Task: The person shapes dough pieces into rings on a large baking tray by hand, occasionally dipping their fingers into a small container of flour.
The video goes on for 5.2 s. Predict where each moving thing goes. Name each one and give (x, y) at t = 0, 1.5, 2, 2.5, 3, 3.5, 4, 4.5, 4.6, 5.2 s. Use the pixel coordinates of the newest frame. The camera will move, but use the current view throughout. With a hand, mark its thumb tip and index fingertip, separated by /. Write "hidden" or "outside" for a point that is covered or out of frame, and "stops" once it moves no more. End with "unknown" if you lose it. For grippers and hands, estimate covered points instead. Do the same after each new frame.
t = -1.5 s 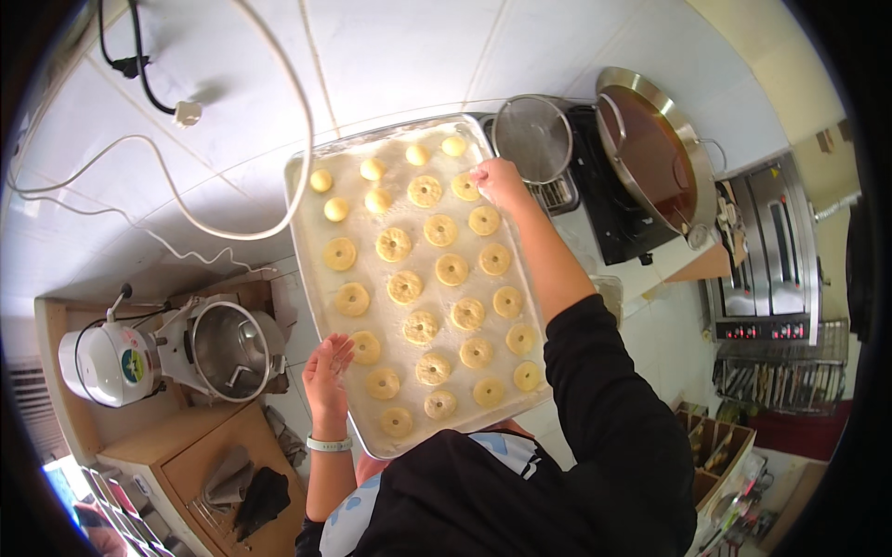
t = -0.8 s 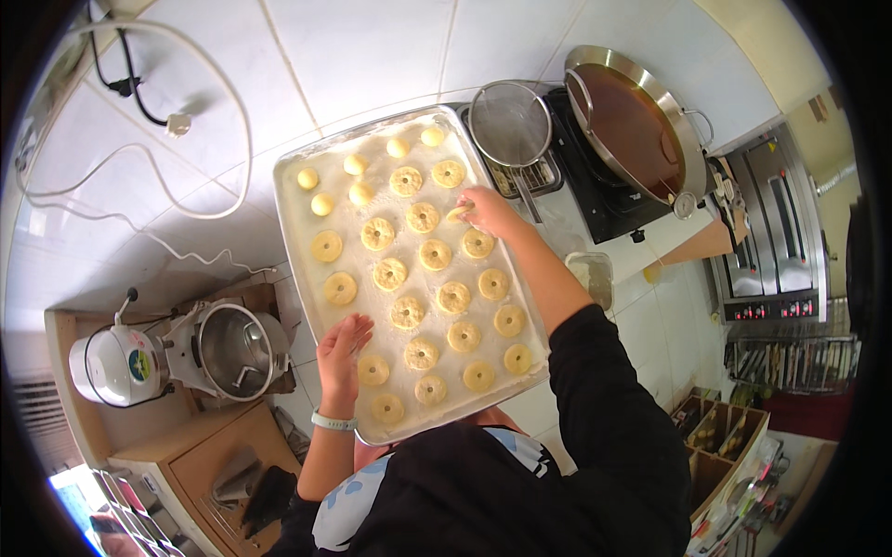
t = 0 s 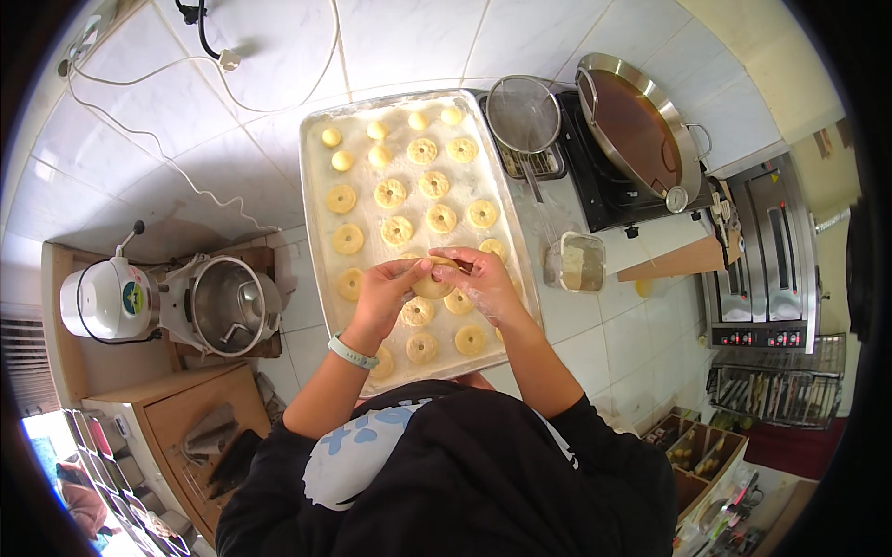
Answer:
pale yellow dough piece: (433, 276) (471, 181) stops
pale yellow dough piece: (381, 156) (381, 156) (381, 156) (381, 156) (367, 152) (366, 154) (367, 147) (357, 244) (365, 249) (379, 271)
left hand: (422, 262)/(428, 264) (337, 270)/(349, 270) (383, 245)/(397, 247) (297, 194)/(340, 192) (261, 256)/(285, 244) (261, 257)/(277, 246) (273, 254)/(292, 244) (340, 248)/(353, 251) (348, 254)/(359, 255) (366, 285)/(364, 268)
right hand: (439, 272)/(434, 252) (511, 168)/(512, 158) (576, 252)/(575, 251) (355, 180)/(367, 147) (339, 162)/(349, 134) (365, 150)/(361, 139) (361, 153)/(358, 140) (351, 262)/(355, 240) (359, 273)/(362, 246) (381, 286)/(376, 262)

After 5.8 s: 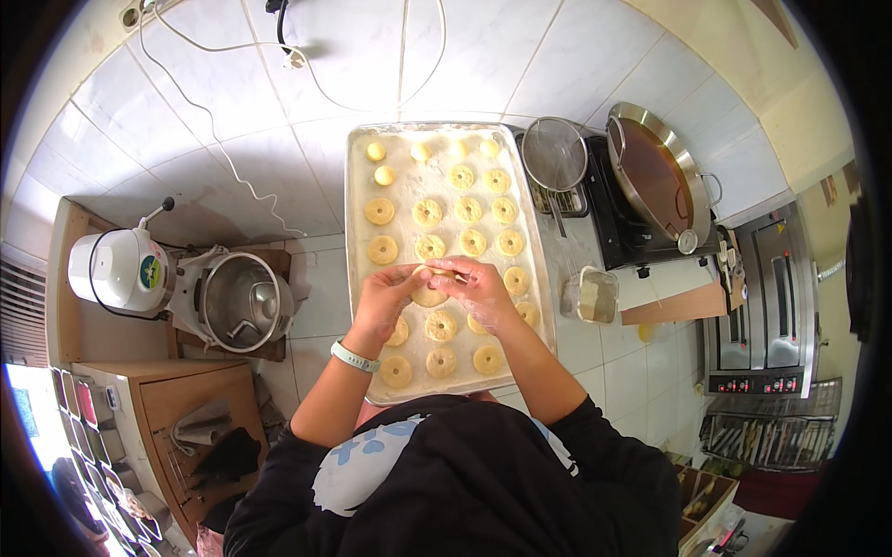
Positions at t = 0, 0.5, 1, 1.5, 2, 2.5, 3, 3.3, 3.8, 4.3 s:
pale yellow dough piece: (429, 285) (438, 291) (437, 292) (437, 289) (427, 285) (423, 184) stops
left hand: (421, 272)/(427, 269) (429, 274)/(435, 276) (424, 269)/(432, 276) (425, 265)/(432, 274) (418, 253)/(424, 263) (325, 251)/(338, 252) (337, 248)/(351, 250) (380, 239)/(393, 242) (380, 199)/(423, 211) (268, 246)/(298, 239)
right hand: (438, 283)/(434, 264) (444, 286)/(439, 270) (444, 282)/(440, 266) (446, 277)/(442, 262) (427, 273)/(419, 262) (415, 170)/(414, 163) (579, 225)/(580, 222) (586, 278)/(587, 277) (413, 232)/(417, 204) (351, 178)/(363, 154)

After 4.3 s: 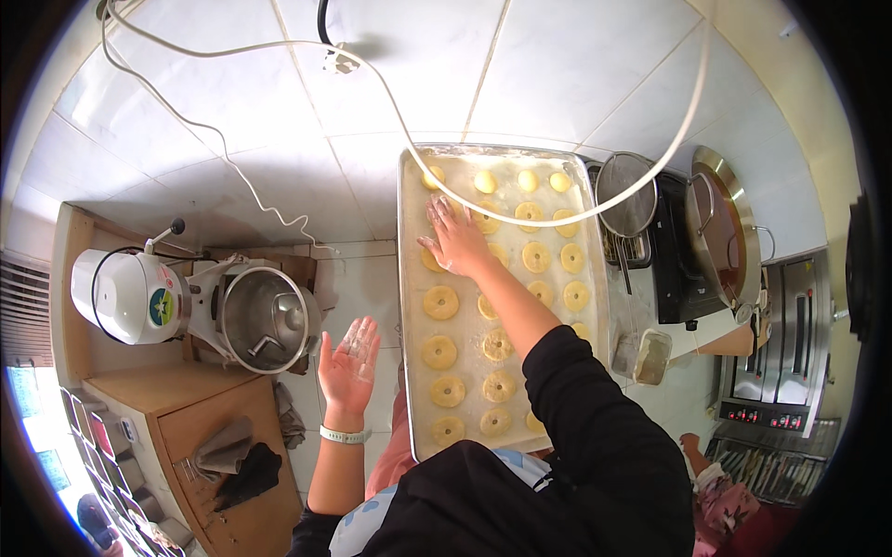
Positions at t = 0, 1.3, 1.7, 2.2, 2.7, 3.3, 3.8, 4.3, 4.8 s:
pale yellow dough piece: (439, 216) (443, 330) (472, 343) (492, 354) (491, 375) (493, 375) (492, 379) stops
left hand: (324, 333)/(361, 320) (452, 361)/(462, 359) (497, 379)/(506, 375) (519, 410)/(516, 390) (510, 416)/(511, 402) (505, 411)/(508, 403) (508, 411)/(510, 405) (511, 407)/(512, 401) (516, 403)/(515, 399)
right hand: (422, 234)/(434, 200) (460, 368)/(467, 348) (512, 401)/(520, 379) (540, 409)/(536, 386) (529, 421)/(522, 400) (534, 417)/(527, 395) (530, 419)/(522, 396) (527, 415)/(517, 394) (524, 409)/(515, 386)

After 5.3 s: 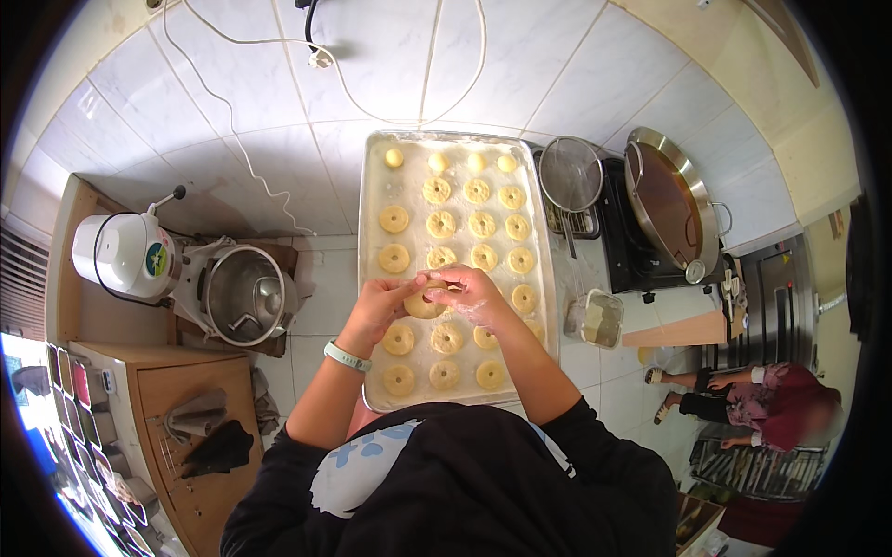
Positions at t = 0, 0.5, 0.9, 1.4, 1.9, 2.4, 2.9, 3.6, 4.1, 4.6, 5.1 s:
pale yellow dough piece: (425, 297) (424, 297) (411, 210) (392, 184) stops
pale yellow dough piece: (394, 157) (394, 157) (394, 157) (394, 157) (394, 157) (394, 157) (392, 155) (388, 158) (383, 155) (399, 262) (507, 336)
left hand: (418, 278)/(425, 288) (419, 280)/(423, 287) (328, 265)/(336, 260) (306, 278)/(316, 279) (367, 256)/(374, 257) (393, 202)/(434, 220) (243, 247)/(274, 242) (248, 261)/(269, 258) (269, 244)/(290, 244) (415, 250)/(425, 259) (563, 372)/(562, 371)
right hand: (434, 295)/(427, 274) (428, 290)/(424, 267) (401, 202)/(400, 198) (450, 172)/(452, 162) (592, 294)/(593, 295) (431, 240)/(439, 218) (359, 155)/(373, 136) (380, 146)/(373, 141) (377, 149)/(384, 141) (421, 261)/(433, 252) (568, 391)/(576, 373)

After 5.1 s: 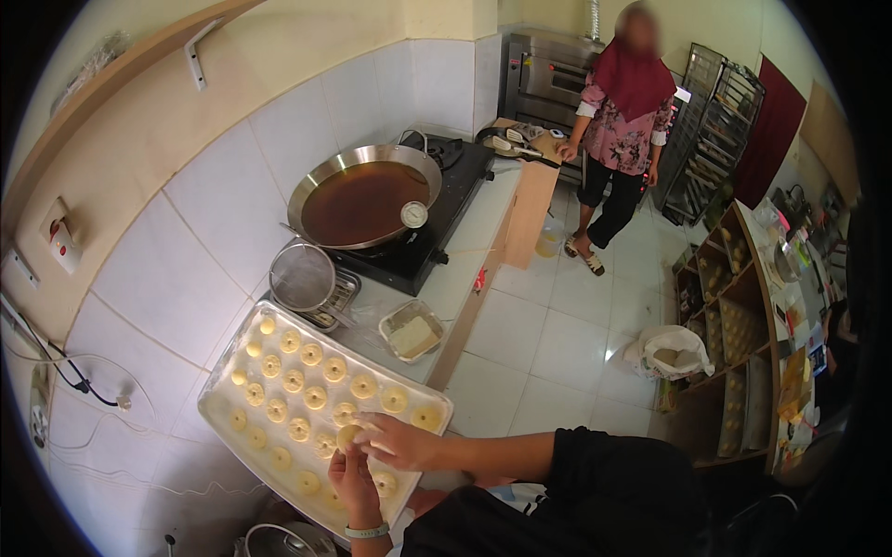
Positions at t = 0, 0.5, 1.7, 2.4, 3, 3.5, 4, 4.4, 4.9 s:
pale yellow dough piece: (350, 437) (408, 457) (307, 534) (359, 534) (479, 473) (481, 452) (392, 501) (310, 514) (271, 462)
left hand: (348, 446)/(354, 441) (417, 466)/(407, 458) (282, 543)/(287, 540) (338, 540)/(344, 536) (477, 474)/(481, 468) (471, 460)/(476, 455) (366, 514)/(378, 509) (276, 518)/(289, 516) (234, 485)/(242, 480)
right hand: (366, 452)/(356, 436) (435, 466)/(415, 448) (299, 551)/(289, 537) (356, 545)/(342, 534) (494, 476)/(478, 467) (494, 460)/(476, 450) (385, 515)/(373, 502) (292, 522)/(284, 508) (250, 468)/(252, 464)

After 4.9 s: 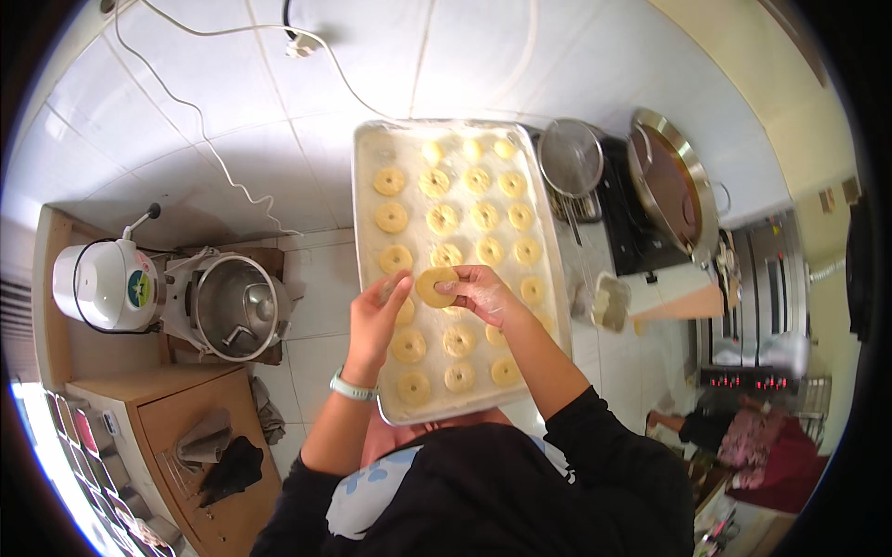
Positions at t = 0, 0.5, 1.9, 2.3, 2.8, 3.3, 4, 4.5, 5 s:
pale yellow dough piece: (438, 285) (386, 150) (394, 147) stops
pale yellow dough piece: (432, 150) (432, 150) (432, 150) (432, 150) (432, 150) (434, 150) (432, 152) (433, 151) (418, 291)
left hand: (406, 288)/(409, 284) (308, 348)/(317, 344) (410, 320)/(416, 317) (451, 299)/(455, 298) (470, 211)/(512, 228) (355, 273)/(388, 261) (355, 290)/(378, 276) (357, 297)/(379, 283) (426, 295)/(438, 292)
right hand: (440, 285)/(433, 275) (388, 144)/(386, 138) (623, 307)/(623, 303) (607, 286)/(604, 282) (501, 259)/(504, 228) (427, 154)/(435, 129) (455, 141)/(446, 135) (453, 151)/(446, 140) (441, 293)/(444, 275)

